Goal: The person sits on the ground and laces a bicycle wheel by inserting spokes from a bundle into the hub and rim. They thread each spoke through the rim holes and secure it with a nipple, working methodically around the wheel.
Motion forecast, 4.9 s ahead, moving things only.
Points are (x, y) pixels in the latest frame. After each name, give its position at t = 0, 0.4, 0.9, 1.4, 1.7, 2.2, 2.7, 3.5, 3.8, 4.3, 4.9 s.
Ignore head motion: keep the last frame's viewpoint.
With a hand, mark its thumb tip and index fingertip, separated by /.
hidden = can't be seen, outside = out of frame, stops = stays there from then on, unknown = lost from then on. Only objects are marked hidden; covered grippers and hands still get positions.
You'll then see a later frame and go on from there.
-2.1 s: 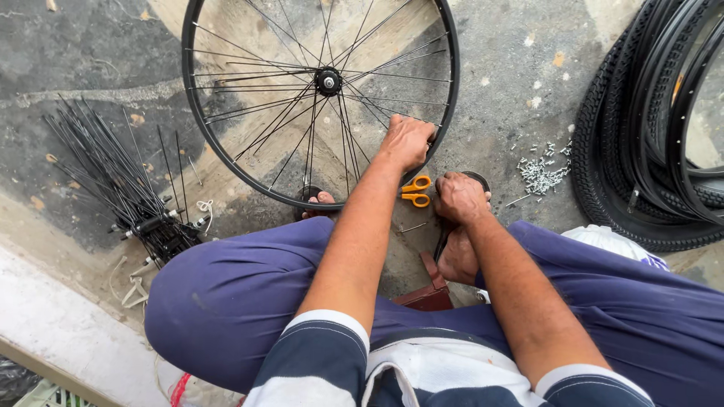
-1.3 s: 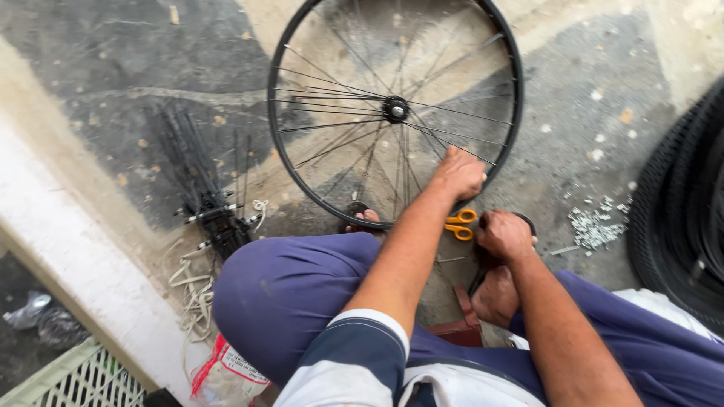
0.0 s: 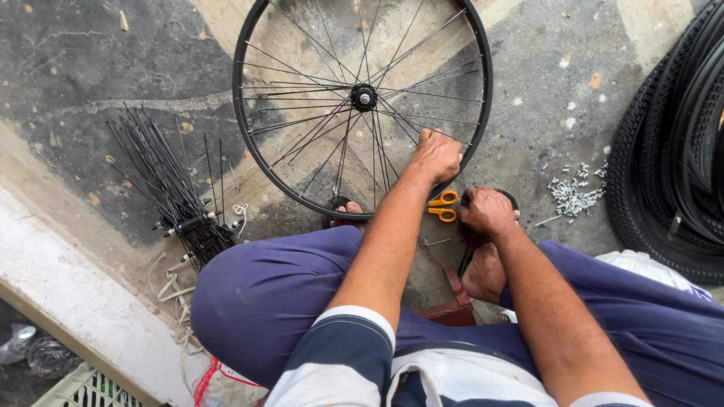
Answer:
left hand: (459, 157)/(452, 156) (453, 160)/(452, 161) (452, 161)/(448, 158) (453, 163)/(447, 160) (464, 149)/(459, 144) (378, 113)/(344, 110) (370, 121)/(340, 101) (378, 124)/(369, 126) (377, 120)/(373, 126) (357, 124)/(339, 100) (339, 111)/(338, 106)
right hand: (460, 211)/(468, 199) (460, 209)/(468, 200) (431, 224)/(438, 211) (441, 205)/(440, 197) (449, 184)/(442, 185) (449, 166)/(454, 175) (453, 161)/(459, 173) stops

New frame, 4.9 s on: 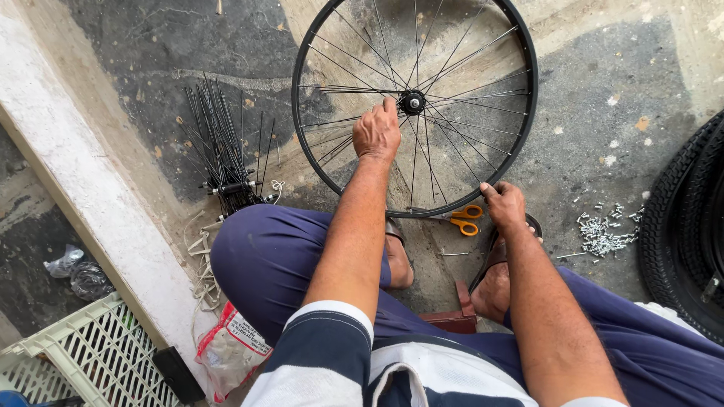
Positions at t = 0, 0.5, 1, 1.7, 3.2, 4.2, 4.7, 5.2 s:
black spoked bicycle wheel: (413, 102) (413, 100) (416, 101) (417, 100) (411, 98) (418, 91) (432, 100) (441, 102)
left hand: (384, 114)/(385, 109) (392, 104)/(388, 112) (394, 101)/(393, 105) (397, 125)/(395, 121) (453, 172)/(440, 168) (487, 166)/(479, 161) (510, 168)/(503, 163) (514, 172)/(502, 176)
right hand: (483, 185)/(490, 194) (483, 184)/(489, 194) (486, 185)/(493, 196) (486, 183)/(493, 194) (482, 184)/(489, 197) (511, 190)/(512, 185) (550, 198)/(549, 190) (549, 186)/(543, 183)

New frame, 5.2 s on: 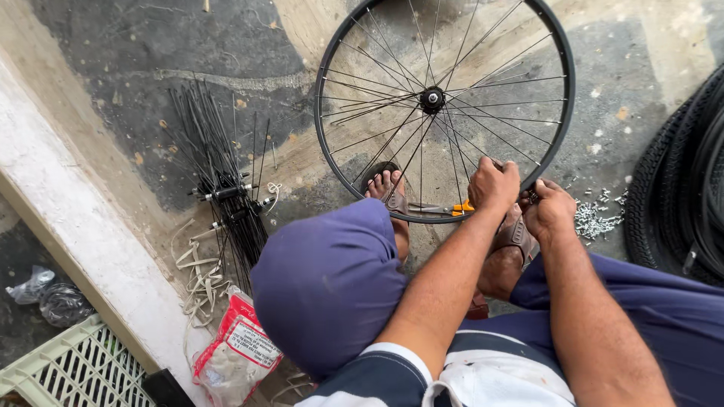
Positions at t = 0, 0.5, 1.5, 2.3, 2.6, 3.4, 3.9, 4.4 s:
black spoked bicycle wheel: (433, 99) (435, 105) (430, 98) (431, 92) (427, 92) (425, 94) (413, 90) (407, 85)
left hand: (509, 164)/(497, 168) (453, 167)/(440, 153) (414, 146)/(410, 152) (401, 106)/(409, 99) (398, 99)/(402, 93) (401, 92)/(402, 90) (416, 135)/(418, 138) (472, 155)/(455, 154)
right hand: (538, 177)/(532, 174) (536, 185)/(533, 182) (531, 168)/(527, 170) (523, 177)/(520, 176) (516, 178)/(513, 178) (506, 178)/(503, 176) (500, 168)/(495, 167) (496, 164)/(490, 165)

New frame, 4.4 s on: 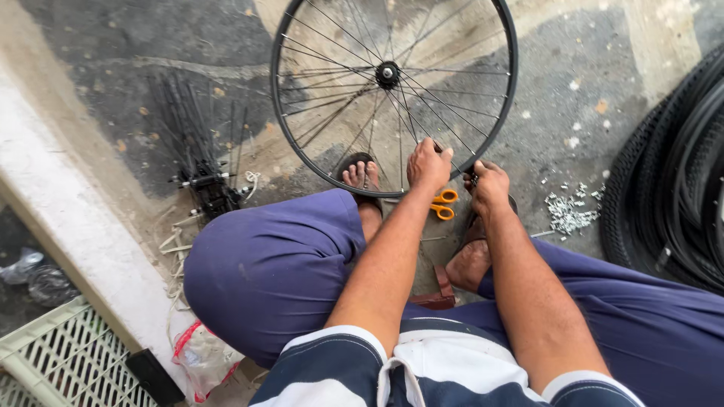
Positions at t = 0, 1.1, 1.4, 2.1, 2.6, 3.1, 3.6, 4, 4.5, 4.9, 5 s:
black spoked bicycle wheel: (388, 75) (416, 80) (416, 78) (412, 80) stops
left hand: (451, 147)/(435, 145) (485, 156)/(472, 150) (488, 153)/(474, 150) (486, 159)/(475, 150) (486, 157)/(472, 152) (479, 157)/(467, 153) (477, 154)/(467, 151) (476, 154)/(467, 153) (475, 155)/(467, 153) (466, 138)/(458, 153) (463, 135)/(454, 150)
right hand: (476, 156)/(471, 157) (487, 178)/(490, 174) (482, 181)/(484, 176) (491, 176)/(491, 170) (499, 161)/(500, 158) (492, 161)/(494, 159) (488, 172)/(492, 166) stops

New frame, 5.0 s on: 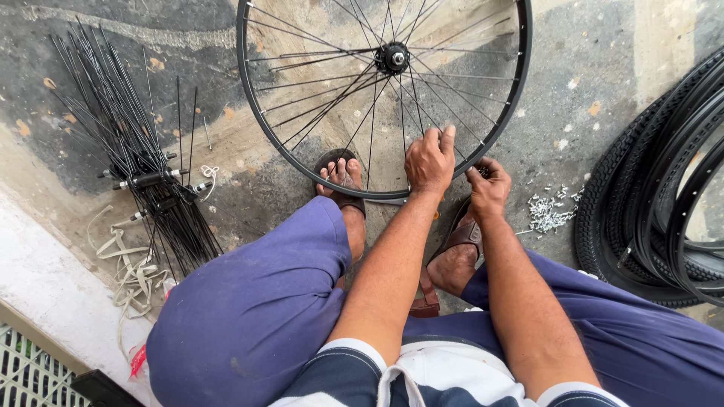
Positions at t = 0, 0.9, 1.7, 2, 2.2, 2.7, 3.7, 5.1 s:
black spoked bicycle wheel: (391, 59) (391, 59) (392, 60) (393, 60) (393, 60) (392, 60) (385, 51) (403, 47)
left hand: (451, 128)/(439, 142) (432, 108)/(419, 120) (422, 100)/(417, 119) (421, 101)/(417, 120) (421, 101)/(416, 120) (421, 100)/(416, 119) (430, 160)/(426, 156) (468, 148)/(461, 145)
right hand: (467, 165)/(472, 157) (466, 166)/(470, 160) (466, 168)/(470, 160) (466, 169)/(469, 161) (465, 167)/(471, 161) (464, 167)/(471, 160) (479, 149)/(482, 143) (473, 169)/(477, 165)

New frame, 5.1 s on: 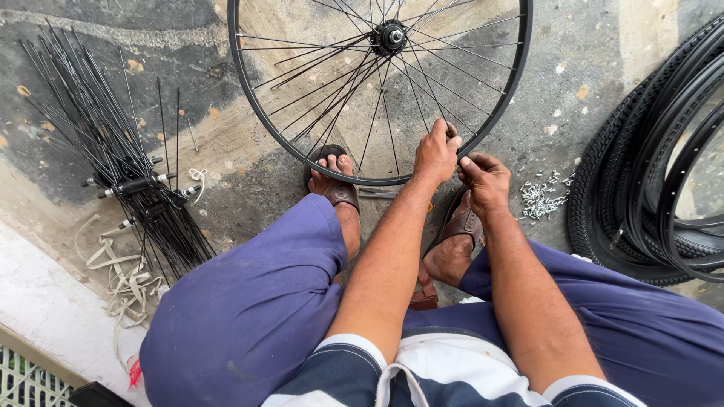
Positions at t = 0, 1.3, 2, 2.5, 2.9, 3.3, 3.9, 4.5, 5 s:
black spoked bicycle wheel: (388, 38) (388, 39) (385, 39) (386, 38) (385, 38) (385, 38) (385, 37) (372, 32) (371, 31)
left hand: (459, 138)/(451, 135) (457, 139)/(452, 135) (457, 139)/(451, 135) (458, 138)/(451, 134) (456, 138)/(450, 136) (457, 120)/(449, 124) (424, 97)/(417, 104) (354, 71)/(343, 60) (358, 91)/(350, 84)
right hand: (464, 159)/(468, 155) (463, 156)/(463, 149) (459, 160)/(462, 150) (458, 158)/(463, 148) (458, 158)/(463, 150) (456, 155)/(461, 147) (452, 150)/(457, 143) (443, 146)/(449, 140) (443, 144)/(449, 137)

